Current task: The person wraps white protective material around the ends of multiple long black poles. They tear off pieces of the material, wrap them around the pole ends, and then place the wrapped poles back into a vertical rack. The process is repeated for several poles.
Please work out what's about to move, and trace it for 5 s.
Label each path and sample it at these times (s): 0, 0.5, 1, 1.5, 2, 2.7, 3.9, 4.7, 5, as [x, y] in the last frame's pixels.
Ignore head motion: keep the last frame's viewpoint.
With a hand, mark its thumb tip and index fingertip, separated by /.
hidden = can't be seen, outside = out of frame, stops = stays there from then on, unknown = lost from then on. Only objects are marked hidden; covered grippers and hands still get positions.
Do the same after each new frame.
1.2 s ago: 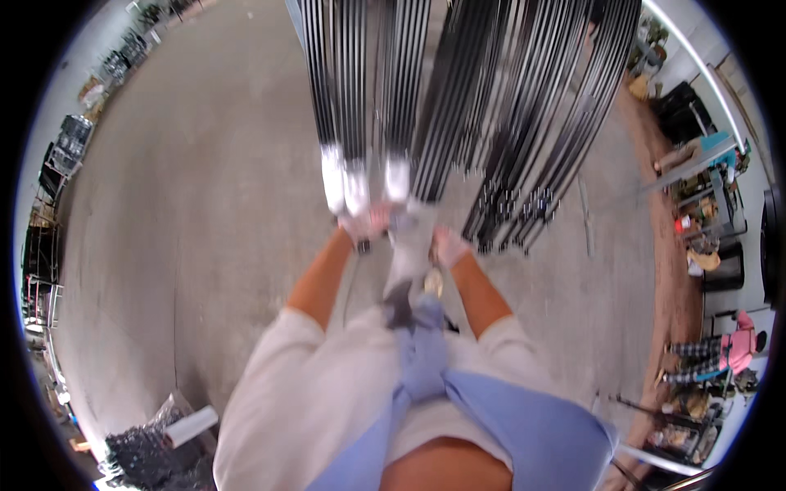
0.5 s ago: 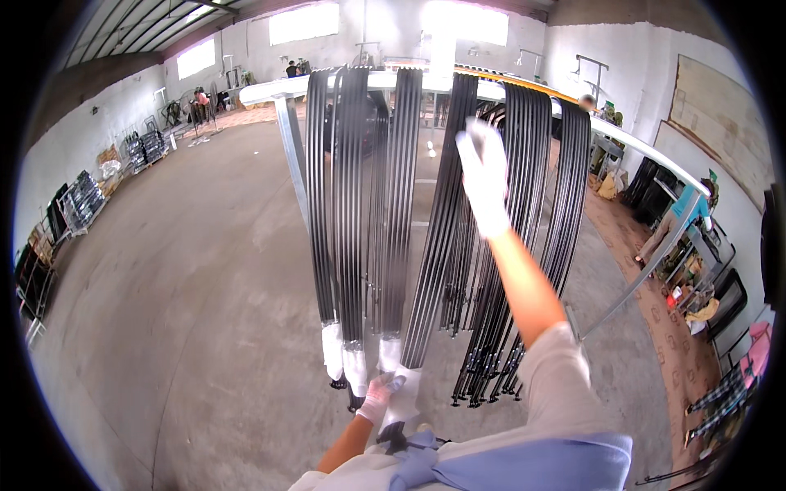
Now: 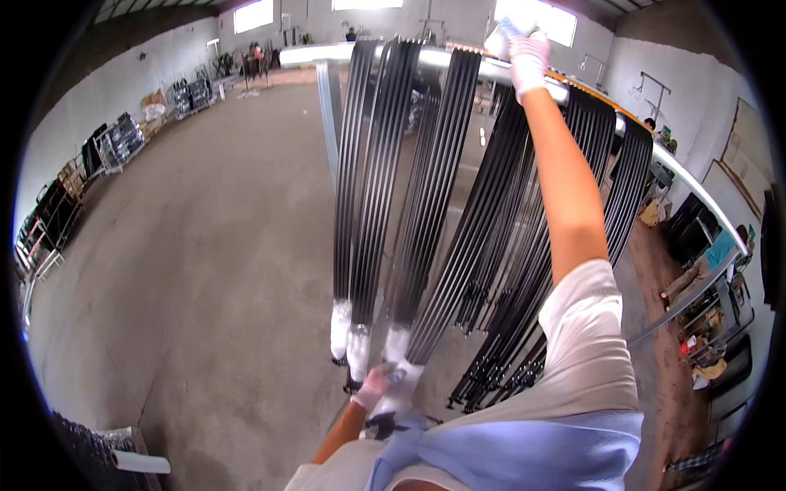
bundle of long black poles: [473, 233] [459, 288] [447, 319] [453, 312] [459, 308] [473, 292] [469, 305] stops
small roll of clear stretch film: [504, 39] [439, 386] [422, 398] [433, 404] [447, 409] [438, 398] [470, 391] [406, 371] [404, 374]
white protective foam sheet: [399, 388] [405, 397] [398, 414] [406, 411] [418, 408] [419, 410] [425, 415] [413, 413] [416, 415]
left hand: [401, 375]/[398, 368] [411, 378]/[409, 367] [406, 391]/[415, 377] [415, 383]/[420, 377] [409, 380]/[413, 373] [403, 360]/[404, 357] [432, 387]/[433, 383] [409, 380]/[413, 371] [401, 392]/[412, 373]
right hand: [502, 33]/[515, 35] [452, 385]/[442, 370] [428, 402]/[431, 384] [436, 399]/[441, 383] [453, 402]/[450, 390] [431, 394]/[447, 378] [469, 379]/[466, 372] [421, 371]/[413, 365] [437, 373]/[431, 369]

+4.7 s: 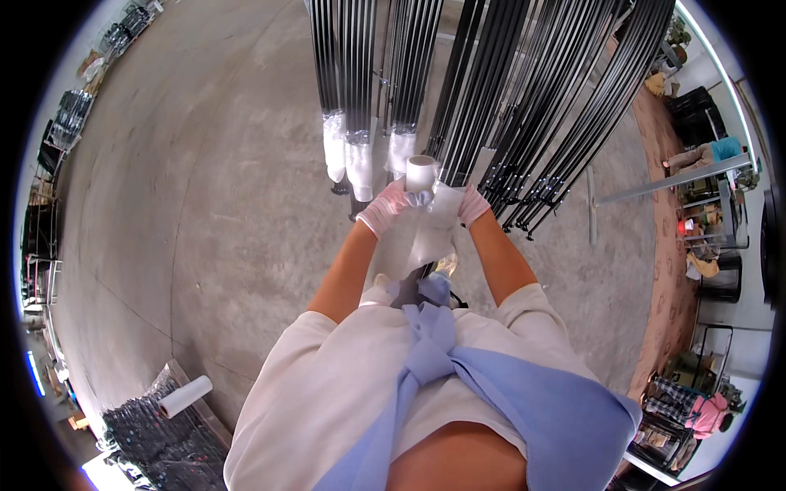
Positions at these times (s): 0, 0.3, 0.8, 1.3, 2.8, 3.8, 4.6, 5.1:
bundle of long black poles: [485, 88] [490, 78] [491, 81] [490, 95] [479, 108] [454, 94] [452, 103] [452, 103]
small roll of clear stretch film: [420, 178] [419, 181] [427, 202] [455, 217] hidden [447, 199] [561, 360] [573, 428]
white protective foam sheet: [435, 228] [438, 230] [435, 241] hidden [442, 230] [414, 215] [417, 161] [417, 161]
left hand: [426, 186]/[429, 179] [418, 201]/[427, 181] [434, 224]/[426, 194] [454, 241]/[441, 204] [458, 206]/[457, 192] [404, 197]/[402, 185] [342, 291]/[360, 238] [316, 386]/[330, 362]
right hand: [438, 175]/[428, 169] [461, 167]/[454, 162] [461, 165]/[468, 168] [465, 209]/[471, 202] [464, 161]/[451, 164] [440, 195]/[438, 178] [610, 397]/[611, 361] [467, 358]/[445, 307]

